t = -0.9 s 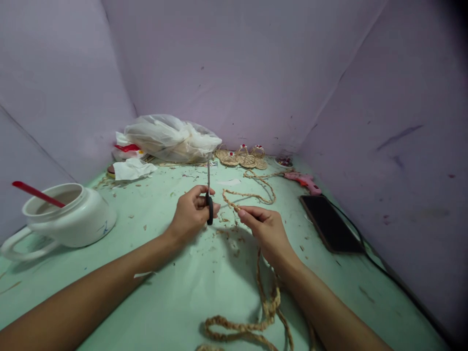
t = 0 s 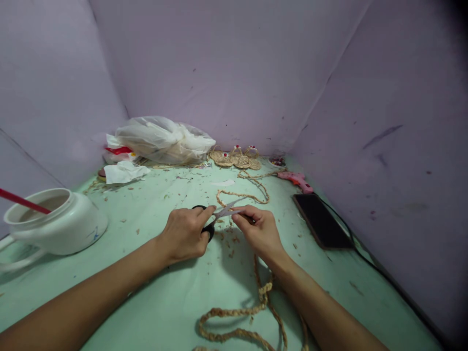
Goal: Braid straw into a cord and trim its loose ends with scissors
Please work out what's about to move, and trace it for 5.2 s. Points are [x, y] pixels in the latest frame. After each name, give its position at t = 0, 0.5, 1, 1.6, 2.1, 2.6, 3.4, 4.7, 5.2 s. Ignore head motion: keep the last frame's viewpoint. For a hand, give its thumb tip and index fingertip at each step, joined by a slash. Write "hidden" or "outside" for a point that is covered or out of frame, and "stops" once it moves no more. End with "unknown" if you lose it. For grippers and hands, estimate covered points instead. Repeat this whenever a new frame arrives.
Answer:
black-handled scissors: [219, 214] [219, 213] [218, 212] [218, 214] [218, 214] [207, 197] [204, 190] [220, 209] [216, 207]
braided straw cord: [234, 212] [234, 212] [233, 210] [233, 214] [234, 212] [232, 211] [213, 232] [236, 214] [235, 210]
left hand: [203, 230]/[215, 208] [200, 227]/[215, 216] [203, 229]/[214, 205] [202, 231]/[216, 208] [199, 228]/[210, 224] [208, 214]/[210, 201] [218, 207]/[209, 191] [205, 222]/[216, 200] [198, 217]/[215, 200]
right hand: [234, 216]/[227, 214] [233, 214]/[229, 214] [233, 213]/[229, 209] [233, 217]/[225, 213] [235, 215]/[229, 218] [232, 214]/[229, 212] [214, 239]/[211, 237] [232, 214]/[230, 206] [232, 213]/[229, 209]

